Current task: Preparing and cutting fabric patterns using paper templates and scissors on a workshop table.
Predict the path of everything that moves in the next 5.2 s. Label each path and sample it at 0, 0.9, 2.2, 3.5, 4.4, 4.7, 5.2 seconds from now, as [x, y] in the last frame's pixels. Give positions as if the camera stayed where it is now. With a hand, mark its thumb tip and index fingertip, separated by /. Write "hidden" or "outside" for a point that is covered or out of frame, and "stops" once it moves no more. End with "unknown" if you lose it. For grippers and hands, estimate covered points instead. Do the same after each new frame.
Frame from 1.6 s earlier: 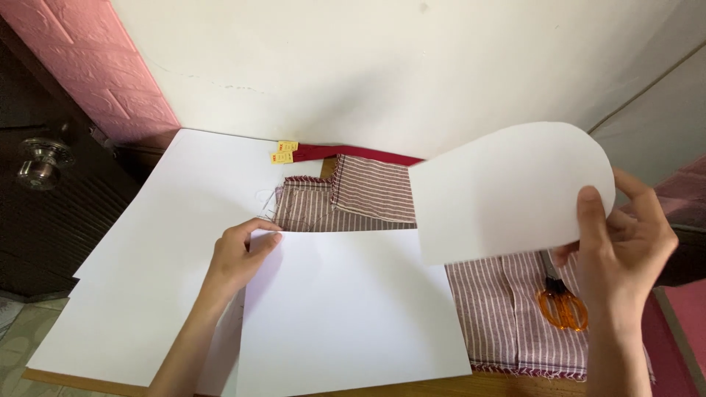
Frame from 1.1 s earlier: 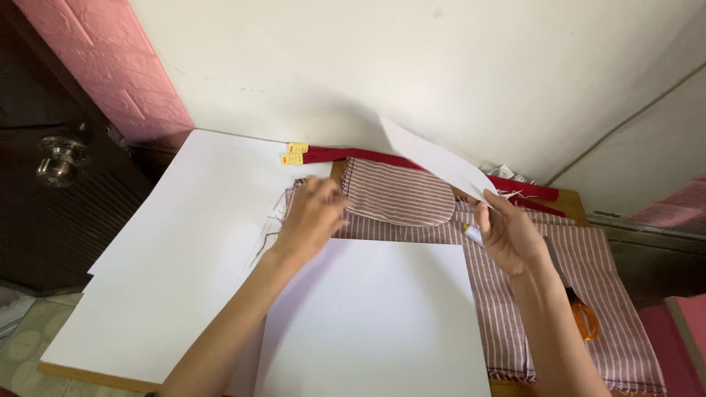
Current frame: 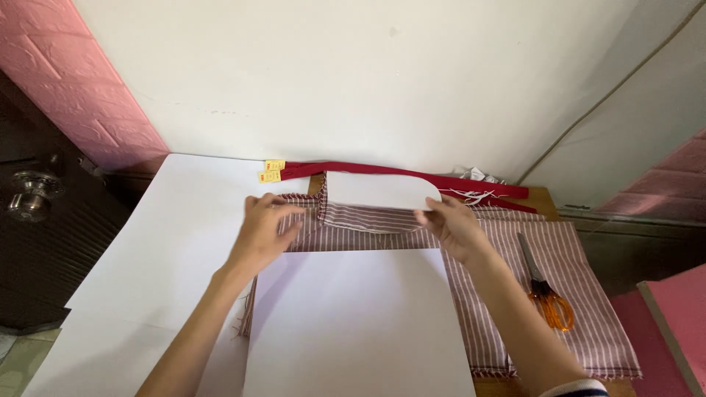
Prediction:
rounded white paper template: [381, 191] [365, 195] stops
rectangular white paper sheet: [356, 322] [362, 323] [141, 258] [166, 236] stops
white thread spool: [450, 241] [450, 241] [450, 241] hidden [449, 197] stops
small rounded striped fabric piece: [375, 216] [375, 216] [375, 216] [376, 225] [390, 216] stops
left hand: [298, 224]/[306, 215] [287, 322]/[252, 318] [104, 313]/[57, 324] [349, 232]/[354, 215] [360, 374]/[367, 363] [348, 360]/[358, 351] [333, 353]/[353, 335]
right hand: [430, 198]/[432, 196] [430, 306]/[456, 305] [322, 230]/[318, 225] [407, 229]/[406, 221] [453, 206]/[454, 194] [465, 211]/[466, 197] [537, 293]/[559, 280]

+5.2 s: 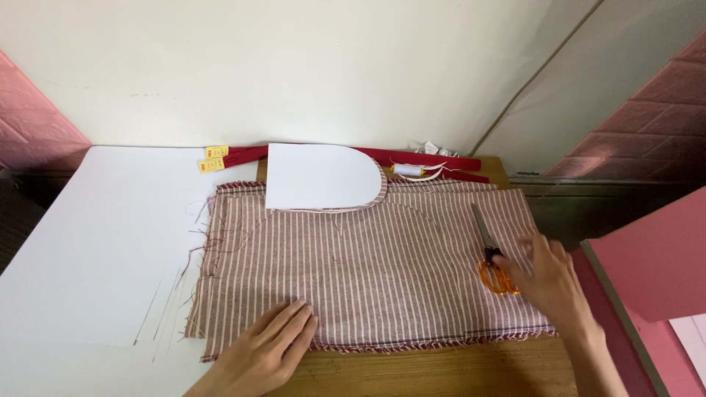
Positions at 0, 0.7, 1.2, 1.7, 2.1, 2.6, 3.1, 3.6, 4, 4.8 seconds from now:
rounded white paper template: [322, 176] [322, 176] [324, 176] [319, 159] [467, 238] [501, 272] [483, 267] [485, 271] [501, 275] [503, 269]
orange-handled scissors: [492, 256] [542, 281] [499, 258] [596, 244] [639, 253] [619, 274] [630, 274] [685, 303] [664, 340] [564, 275]
left hand: [297, 342]/[315, 321] [307, 340]/[306, 302] [295, 216]/[297, 203] [289, 186]/[301, 172] [422, 255]/[414, 247] [482, 298]/[452, 267] [490, 291]/[466, 278] [496, 282]/[439, 275] [472, 283]/[456, 269] [462, 317]/[440, 271]
right hand: [493, 259]/[513, 245] [533, 283]/[525, 275] [492, 271]/[483, 250] [574, 259]/[579, 264] [606, 277]/[590, 270] [566, 289]/[570, 290] [575, 290]/[592, 288] outside/[610, 340] [633, 356]/[606, 341] [525, 309]/[503, 290]

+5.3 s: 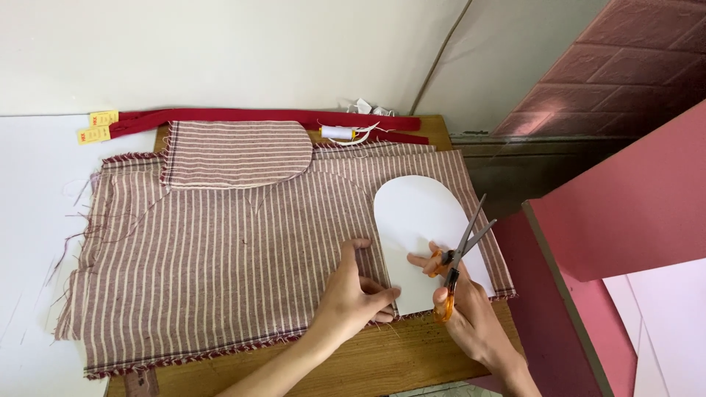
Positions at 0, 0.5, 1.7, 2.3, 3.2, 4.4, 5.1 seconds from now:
rounded white paper template: [427, 243] [433, 241] [433, 241] [434, 242] [435, 240] [452, 244] [445, 238]
orange-handled scissors: [455, 260] [461, 259] [467, 256] [465, 250] [469, 248] [532, 219] [511, 222]
large striped fabric: [289, 248] [289, 248] [289, 248] [289, 248] [289, 248] [311, 255] [303, 257]
left hand: [398, 291]/[371, 249] [399, 293]/[371, 246] [406, 288]/[403, 257] [411, 296]/[402, 269] [423, 281]/[398, 233] [113, 285]/[45, 286] [112, 251]/[98, 283]
right hand: [440, 289]/[424, 276] [444, 288]/[431, 276] [454, 285]/[436, 287] [454, 272]/[429, 256] [460, 271]/[430, 260] [492, 240]/[511, 239] [473, 234]/[501, 238]

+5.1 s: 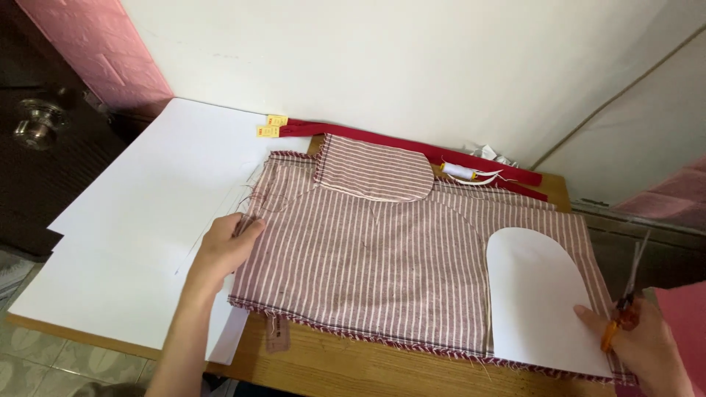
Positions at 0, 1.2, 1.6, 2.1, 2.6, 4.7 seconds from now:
orange-handled scissors: [625, 302] [613, 298] [611, 302] [566, 312] [573, 314] hidden
left hand: [263, 221]/[249, 242] [339, 215]/[337, 199] [475, 322]/[472, 316] [519, 337]/[517, 305] [519, 344]/[522, 314] [599, 368]/[594, 370]
right hand: [576, 303]/[608, 316] [574, 306]/[594, 307] [576, 304]/[597, 303] [555, 327]/[581, 309] [562, 329]/[587, 310] unknown

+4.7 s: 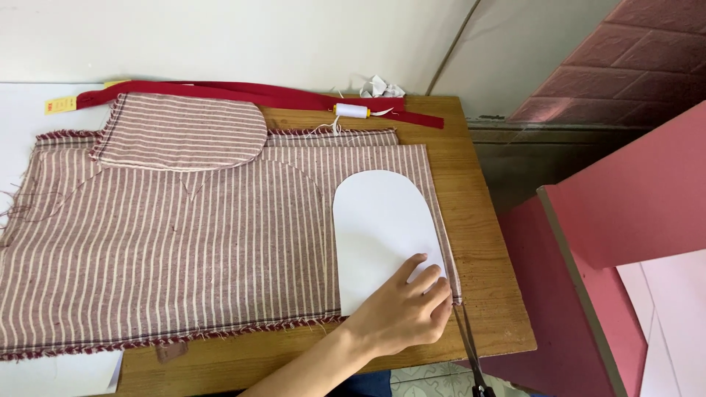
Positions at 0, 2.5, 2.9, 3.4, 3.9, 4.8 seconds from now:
left hand: [439, 299]/[434, 301] [444, 293]/[445, 293] [440, 301]/[450, 286] stops

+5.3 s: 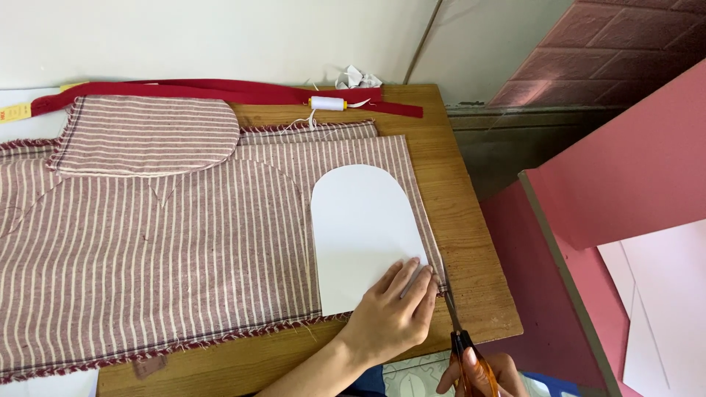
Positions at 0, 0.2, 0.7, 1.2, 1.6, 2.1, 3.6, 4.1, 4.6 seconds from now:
right hand: [464, 346]/[440, 393] [466, 345]/[439, 391] [463, 339]/[438, 390] [465, 342]/[440, 392] [465, 346]/[441, 393] [476, 360]/[464, 383] [468, 345]/[440, 383] [464, 345]/[441, 392] [466, 344]/[442, 390]

